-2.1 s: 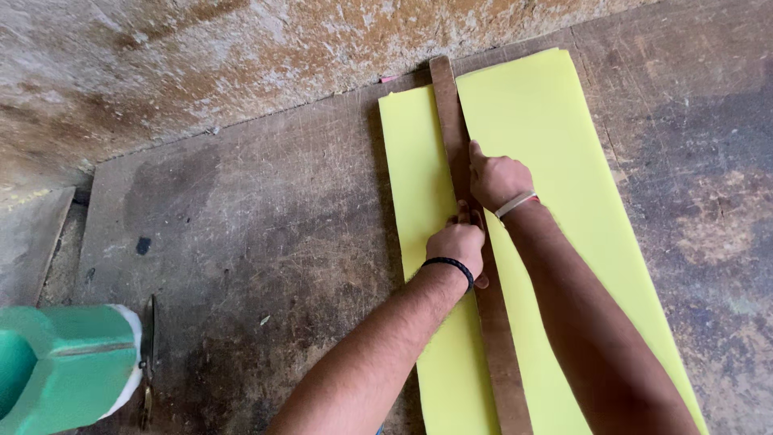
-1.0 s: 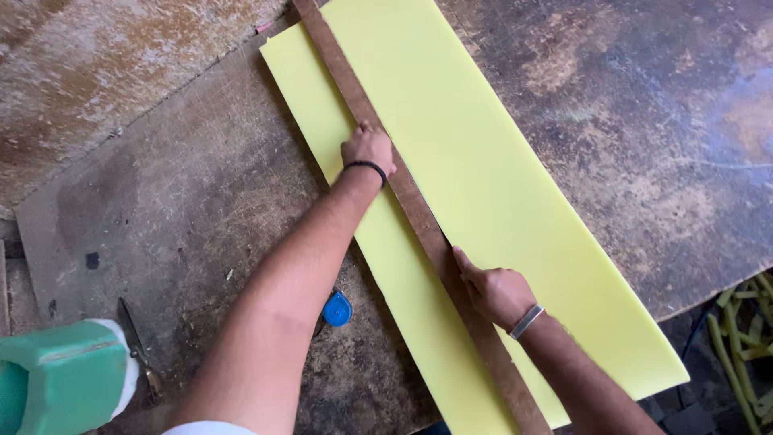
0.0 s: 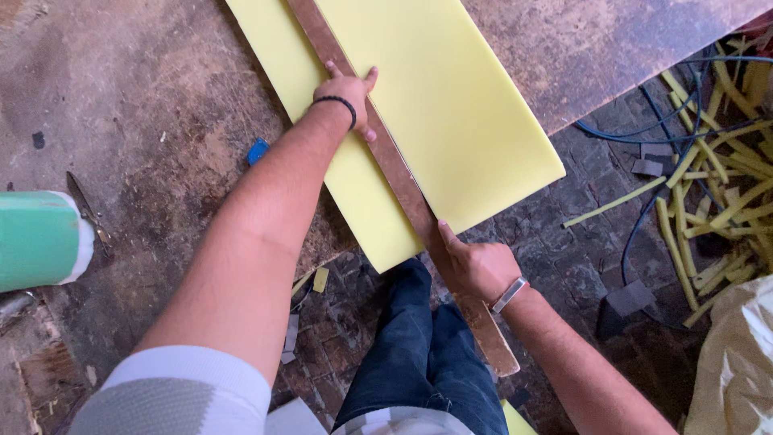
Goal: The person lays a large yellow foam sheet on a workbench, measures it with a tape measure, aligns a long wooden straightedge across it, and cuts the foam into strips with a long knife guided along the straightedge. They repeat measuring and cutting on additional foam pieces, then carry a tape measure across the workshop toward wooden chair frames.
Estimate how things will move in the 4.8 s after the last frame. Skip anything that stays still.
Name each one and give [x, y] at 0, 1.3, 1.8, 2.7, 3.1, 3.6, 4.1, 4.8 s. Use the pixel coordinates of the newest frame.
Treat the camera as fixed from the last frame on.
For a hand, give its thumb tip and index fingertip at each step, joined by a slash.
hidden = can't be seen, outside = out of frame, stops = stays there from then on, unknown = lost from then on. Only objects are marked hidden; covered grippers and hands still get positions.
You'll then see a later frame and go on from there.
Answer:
long wooden straightedge: [374, 133] [377, 149] [378, 146] [374, 129] [355, 170] [428, 430] stops
long metal cutting blade: [426, 203] [459, 265] [520, 231] [682, 142] outside outside outside outside
wide yellow foam strip: [447, 103] [447, 103] [447, 103] [472, 55] [646, 324] outside outside outside
left hand: [374, 140]/[371, 61] [366, 141]/[368, 64] [368, 143]/[368, 65] [390, 149]/[369, 57] [457, 235]/[473, 182] outside outside outside
right hand: [451, 257]/[444, 221] [488, 319]/[476, 284] [520, 333]/[513, 303] [572, 220]/[579, 221] outside outside outside outside

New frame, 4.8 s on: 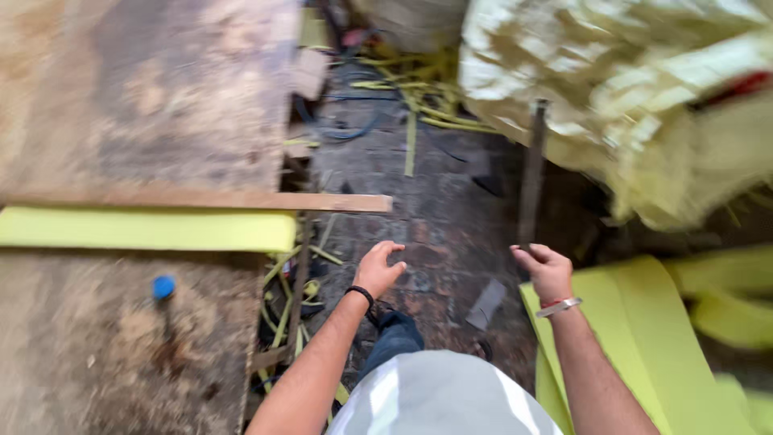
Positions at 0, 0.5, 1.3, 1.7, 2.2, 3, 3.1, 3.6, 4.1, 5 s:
long wooden straightedge: [193, 198] [193, 198] [151, 185] [132, 280] [154, 345] hidden hidden hidden hidden hidden
long metal cutting blade: [533, 175] [275, 159] [225, 168] [193, 255] [163, 346] outside outside outside outside outside
narrow yellow foam strip: [145, 228] [145, 228] [112, 242] outside outside outside outside outside outside outside
left hand: [405, 264]/[402, 245] [275, 246]/[274, 250] [189, 286]/[183, 295] outside outside outside outside outside [603, 399]/[602, 389] [504, 315]/[506, 312]
right hand: [515, 249]/[516, 249] [324, 200]/[326, 196] [278, 169]/[283, 169] [249, 243]/[252, 244] [204, 342]/[213, 340] outside outside outside outside [547, 417]/[539, 415]

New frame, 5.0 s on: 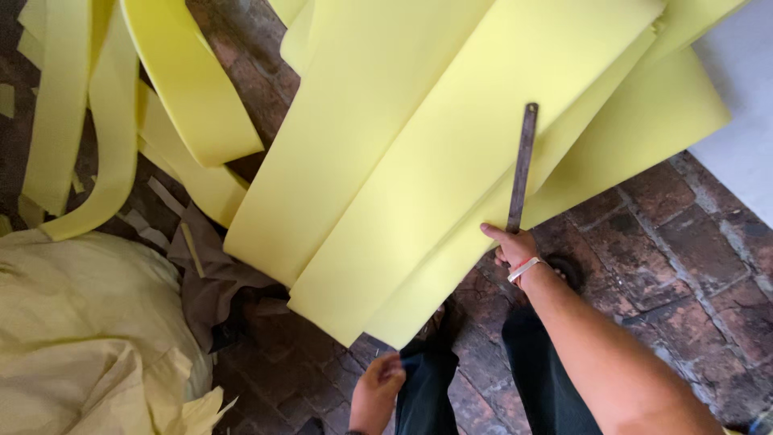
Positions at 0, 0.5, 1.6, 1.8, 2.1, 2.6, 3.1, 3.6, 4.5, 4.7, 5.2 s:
long metal cutting blade: [522, 167] outside hidden hidden hidden hidden hidden outside outside outside hidden
large yellow foam sheet: [507, 199] [432, 110] hidden hidden hidden hidden hidden outside outside outside outside
left hand: [402, 374]/[396, 357] [377, 367]/[310, 338] outside unknown
right hand: [479, 223]/[485, 230] [364, 169]/[382, 180] unknown

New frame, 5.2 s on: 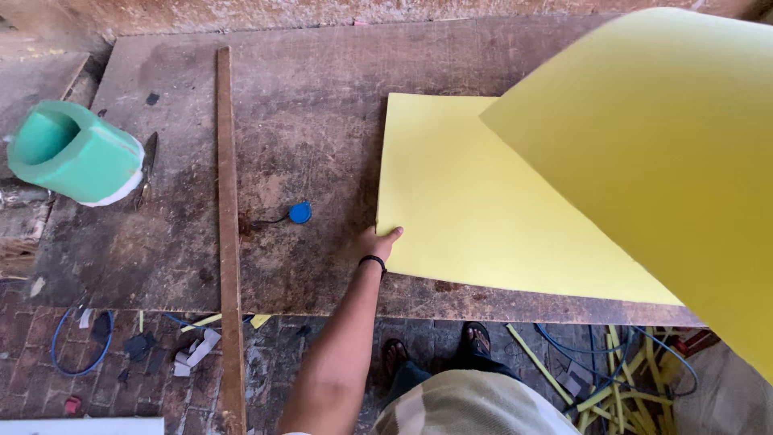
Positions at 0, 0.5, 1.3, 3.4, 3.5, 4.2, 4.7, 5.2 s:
large yellow foam sheet: [568, 199] [520, 208] [485, 213] hidden hidden hidden hidden hidden
blue tape measure: [300, 213] [300, 213] [298, 204] outside outside outside outside outside
left hand: [404, 226]/[395, 227] [354, 257]/[343, 258] [316, 229]/[301, 204] outside outside unknown
right hand: [730, 238]/[736, 232] [665, 255]/[682, 253] [461, 214]/[472, 201] outside outside outside outside outside

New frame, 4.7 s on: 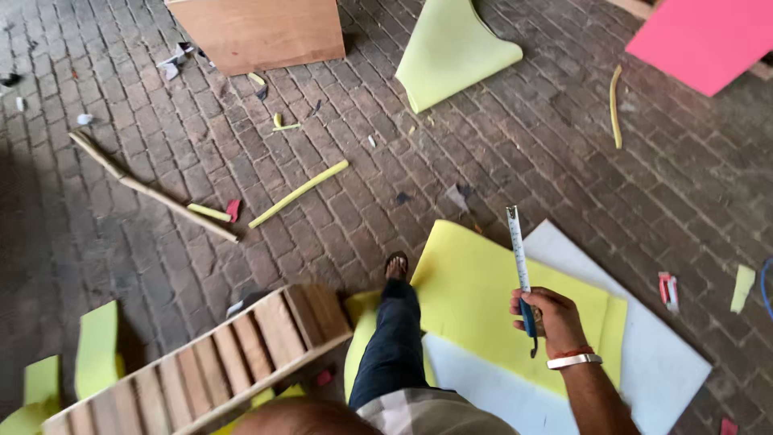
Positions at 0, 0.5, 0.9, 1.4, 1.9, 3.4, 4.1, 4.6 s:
blue tape measure: [528, 317] [548, 159] [580, 62] outside outside outside outside outside
right hand: [527, 296]/[518, 294] [551, 146]/[544, 148] [585, 50]/[579, 55] outside outside outside outside outside

